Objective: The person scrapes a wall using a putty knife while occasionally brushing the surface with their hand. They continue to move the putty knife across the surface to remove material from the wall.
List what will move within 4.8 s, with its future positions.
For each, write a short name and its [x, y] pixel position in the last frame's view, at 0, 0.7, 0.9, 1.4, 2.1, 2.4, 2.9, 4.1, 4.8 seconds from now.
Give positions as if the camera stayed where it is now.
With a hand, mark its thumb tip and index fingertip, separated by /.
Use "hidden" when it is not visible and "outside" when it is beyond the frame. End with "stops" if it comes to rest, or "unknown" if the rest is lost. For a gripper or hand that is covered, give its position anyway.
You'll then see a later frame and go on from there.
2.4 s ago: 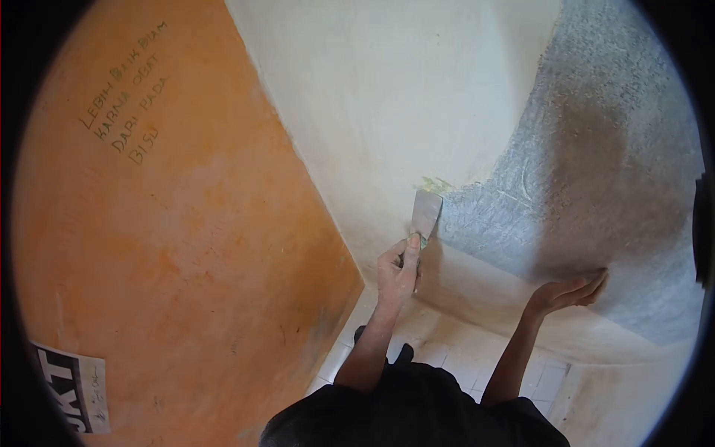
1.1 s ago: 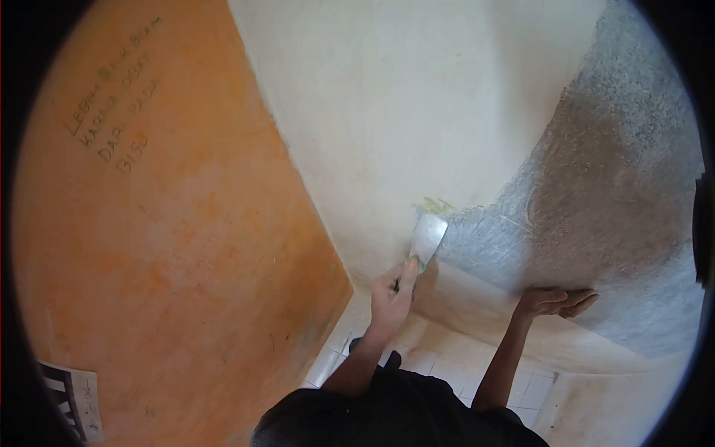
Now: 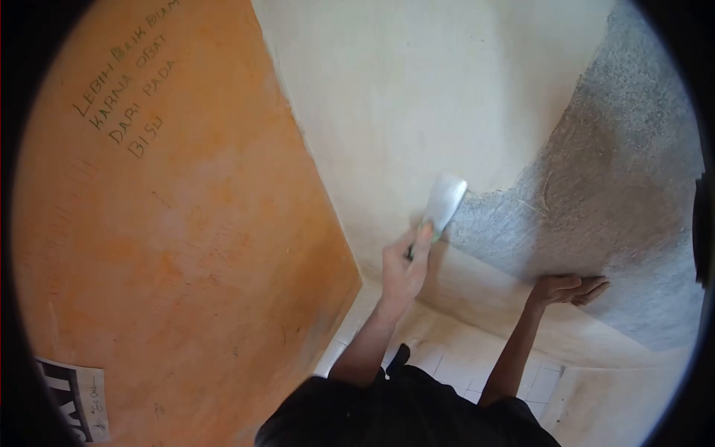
putty knife with green handle: [436, 217] [439, 231] [438, 234] [438, 235] [438, 238] [436, 237] [437, 231] [438, 232] [439, 237]
left hand: [428, 231]/[435, 234] [425, 241]/[431, 254] [427, 241]/[433, 261] [422, 245]/[432, 264] [426, 242]/[432, 271] [423, 244]/[429, 273] [424, 238]/[429, 271] [425, 239]/[428, 271] [425, 245]/[435, 265]

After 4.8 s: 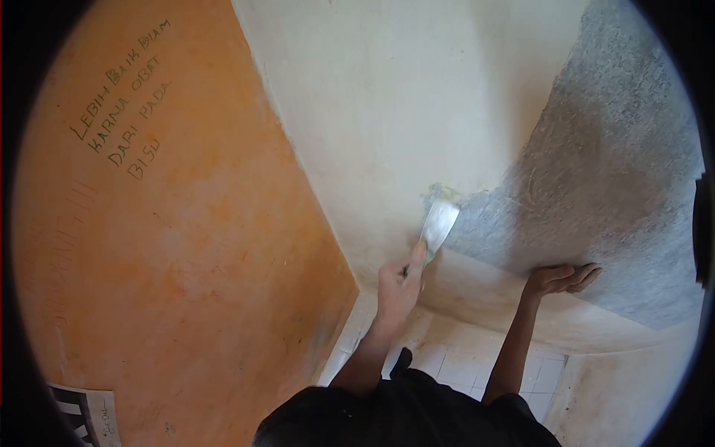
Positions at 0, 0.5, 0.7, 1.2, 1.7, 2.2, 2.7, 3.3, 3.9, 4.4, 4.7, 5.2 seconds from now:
putty knife with green handle: [432, 239] [428, 248] [429, 250] [405, 235] [399, 224] [393, 223] [403, 225] [415, 224] [403, 224] [402, 227] [418, 228] [422, 231]
left hand: [420, 248]/[431, 266] [419, 258]/[425, 264] [422, 261]/[429, 268] [386, 244]/[403, 254] [378, 227]/[384, 254] [373, 224]/[383, 255] [385, 227]/[393, 255] [399, 227]/[406, 254] [385, 226]/[394, 253] [383, 229]/[394, 257] [398, 230]/[409, 259] [398, 230]/[416, 258]

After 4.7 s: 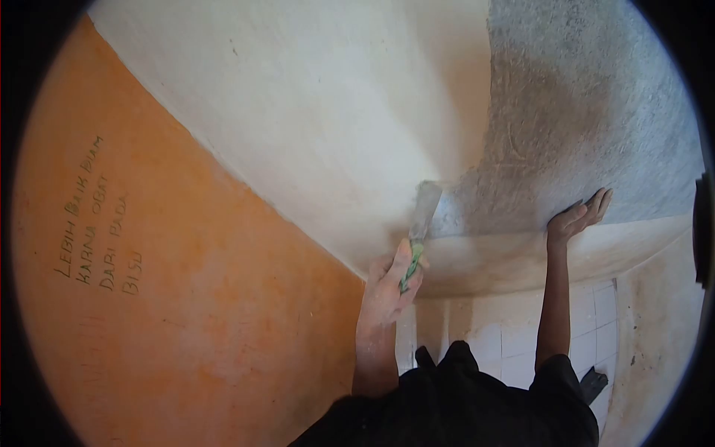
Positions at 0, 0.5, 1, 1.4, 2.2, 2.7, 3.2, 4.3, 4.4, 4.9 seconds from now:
putty knife with green handle: [419, 232] [425, 233] [436, 230] [433, 240] [443, 239] [451, 239] [454, 235] [444, 247] [428, 251] [434, 247]
left hand: [400, 243]/[423, 266] [401, 243]/[430, 262] [414, 242]/[443, 260] [413, 252]/[441, 268] [424, 251]/[454, 268] [434, 252]/[462, 267] [438, 249]/[465, 265] [427, 259]/[451, 277] [412, 262]/[436, 282] [417, 257]/[442, 277]

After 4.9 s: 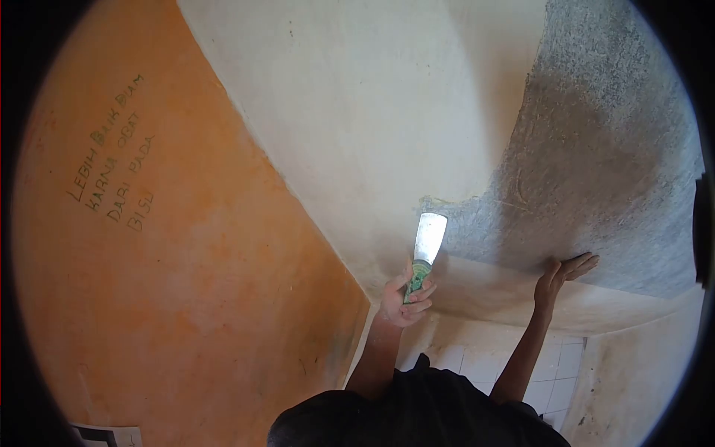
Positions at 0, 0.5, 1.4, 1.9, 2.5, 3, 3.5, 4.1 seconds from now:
putty knife with green handle: [423, 257] [430, 221] [430, 248] [426, 251] [428, 248] [424, 248] [434, 216] [423, 254]
left hand: [405, 262]/[423, 286] [408, 230]/[431, 258] [411, 257]/[430, 281] [407, 261]/[423, 286] [408, 256]/[426, 281] [402, 258]/[418, 283] [405, 235]/[426, 262] [403, 256]/[424, 281]

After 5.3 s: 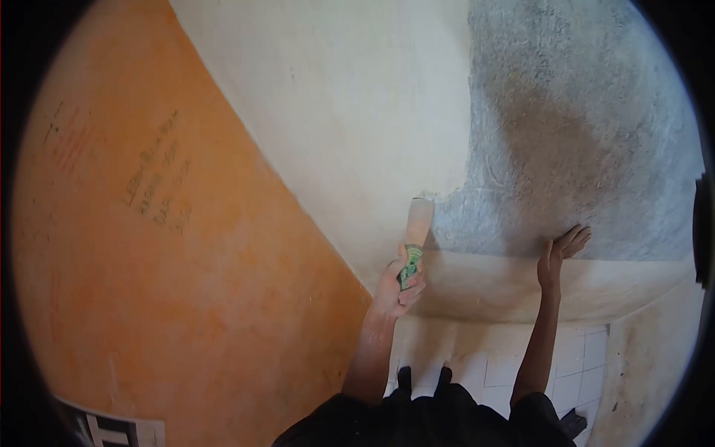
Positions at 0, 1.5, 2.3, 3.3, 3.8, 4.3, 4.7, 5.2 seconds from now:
putty knife with green handle: [414, 242] [446, 214] [460, 227] [431, 242] [429, 237] stops
left hand: [397, 244]/[421, 264] [419, 221]/[441, 247] [438, 230]/[458, 254] [411, 245]/[435, 265] [412, 245]/[437, 266] [414, 243]/[438, 265] [412, 243]/[437, 266] [415, 240]/[440, 261]
right hand: [549, 238]/[581, 226] [543, 246]/[577, 228] stops

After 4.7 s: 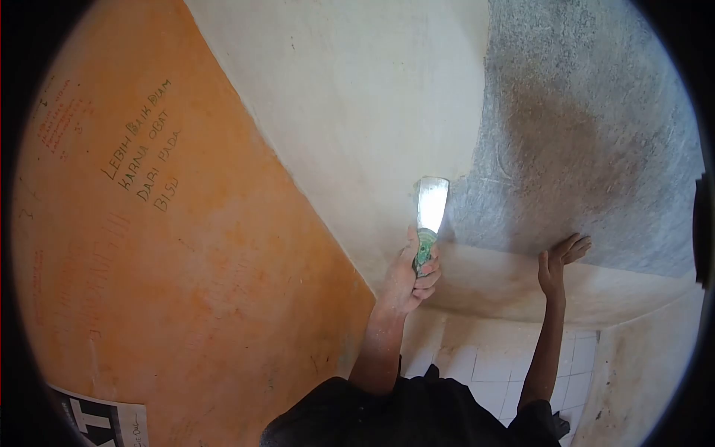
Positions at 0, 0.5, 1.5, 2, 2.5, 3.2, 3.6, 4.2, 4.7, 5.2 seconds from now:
putty knife with green handle: [428, 226] [429, 226] [437, 215] [451, 232] [459, 239] [432, 250] [425, 250] [424, 249] stops
left hand: [407, 232]/[432, 258] [411, 229]/[436, 253] [416, 217]/[445, 242] [439, 232]/[441, 233] [303, 128]/[283, 97] [301, 135]/[292, 104] [302, 136]/[293, 105] [302, 136]/[293, 104] stops
right hand: [541, 250]/[578, 234] [542, 250]/[579, 234] [531, 246]/[570, 237] [453, 248]/[442, 240] [453, 260]/[444, 269] [423, 266]/[423, 270] [416, 265]/[411, 273] [417, 263]/[408, 270] stops

